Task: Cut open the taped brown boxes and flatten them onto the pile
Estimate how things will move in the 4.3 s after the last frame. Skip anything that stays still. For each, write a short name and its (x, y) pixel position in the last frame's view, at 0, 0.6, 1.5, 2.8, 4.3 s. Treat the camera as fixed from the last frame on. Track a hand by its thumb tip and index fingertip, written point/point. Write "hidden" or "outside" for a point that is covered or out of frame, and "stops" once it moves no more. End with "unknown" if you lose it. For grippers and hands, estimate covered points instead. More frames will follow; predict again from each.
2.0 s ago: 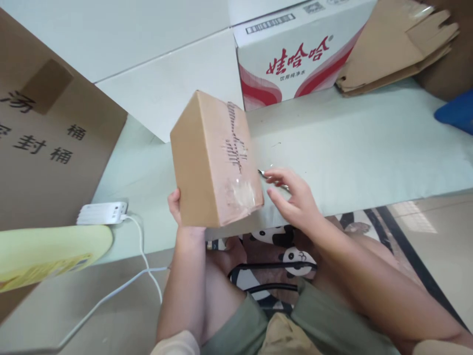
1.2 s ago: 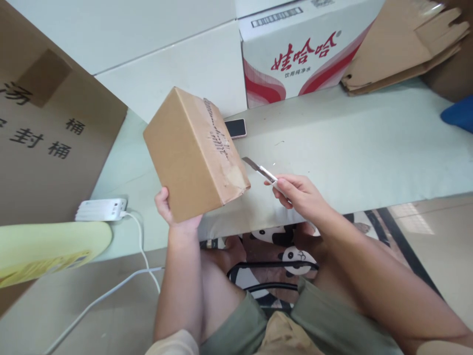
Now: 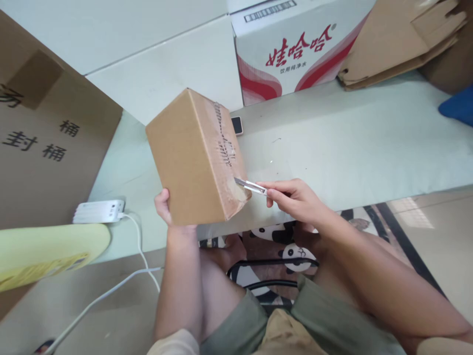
brown cardboard box with black scribbles: (198, 158) (192, 156) (200, 158) (219, 156) (241, 159)
white utility knife: (256, 188) (257, 192) (255, 201) (268, 184) hidden
left hand: (161, 187)/(173, 176) (160, 184)/(174, 178) (161, 186)/(174, 179) (182, 178)/(202, 177) (193, 177)/(197, 170)
right hand: (264, 192)/(250, 187) (264, 195)/(249, 193) (263, 204)/(251, 209) (264, 192)/(257, 171) (261, 196)/(263, 185)

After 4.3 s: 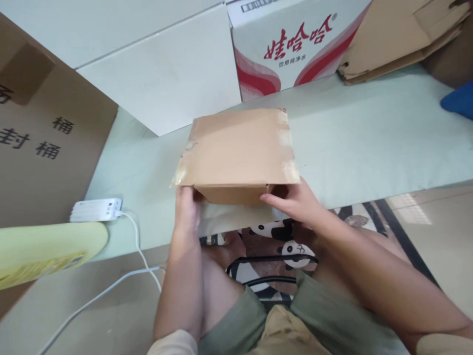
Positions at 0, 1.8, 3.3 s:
brown cardboard box with black scribbles: (238, 156) (218, 181) (212, 178)
left hand: (189, 174)/(194, 167) (158, 178)/(177, 172) (139, 186)/(153, 172)
right hand: (259, 194)/(261, 183) (282, 165)/(280, 170) (280, 164)/(291, 156)

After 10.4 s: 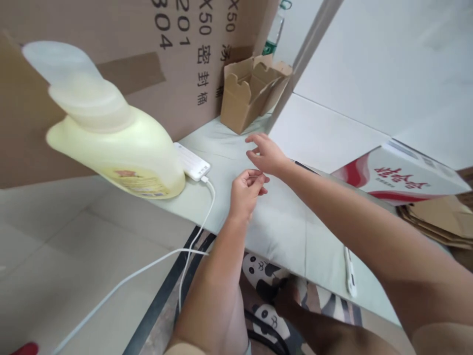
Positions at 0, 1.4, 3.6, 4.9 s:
white utility knife: (350, 270) hidden hidden (342, 254)
taped brown cardboard box: (250, 94) (314, 212) hidden (290, 187)
left hand: (267, 174)/(261, 177) (287, 173)/(283, 182) unknown
right hand: (251, 151)/(244, 143) (334, 232)/(383, 216) (369, 253)/(357, 238) (371, 271)/(346, 248)

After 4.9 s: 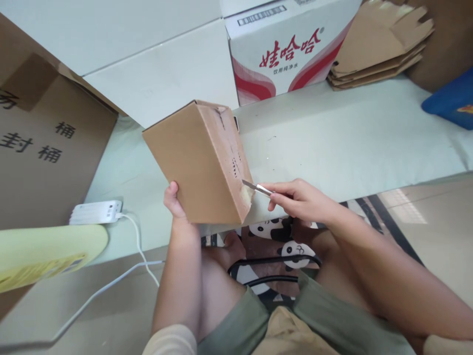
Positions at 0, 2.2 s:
taped brown cardboard box: (201, 163) (227, 159)
left hand: (171, 181)/(187, 166) (188, 178)/(193, 174)
right hand: (269, 197)/(249, 190) (257, 198)/(249, 177)

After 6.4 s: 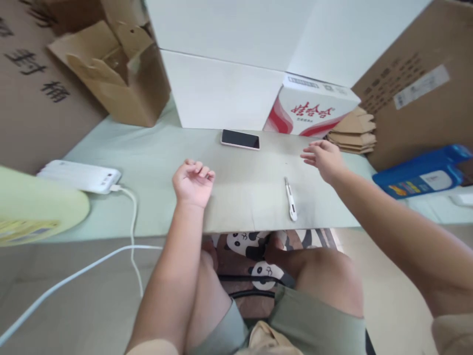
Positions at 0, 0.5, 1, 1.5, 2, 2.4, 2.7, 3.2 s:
taped brown cardboard box: (115, 74) (115, 74) (130, 93) (238, 173) (255, 185) (249, 189) (238, 173) (251, 163)
left hand: (196, 167)/(188, 169) (154, 163)/(150, 170) (125, 170)/(121, 175) (167, 155)/(196, 154) (221, 163)/(210, 153) (210, 165)/(214, 159) (192, 159)/(194, 155) (222, 171)/(226, 172)
right hand: (308, 149)/(310, 146) (152, 120)/(144, 116) (145, 108)/(144, 112) (269, 186)/(277, 181) (288, 204)/(281, 193) (286, 197)/(285, 182) (276, 205)/(260, 189) (287, 209)/(276, 180)

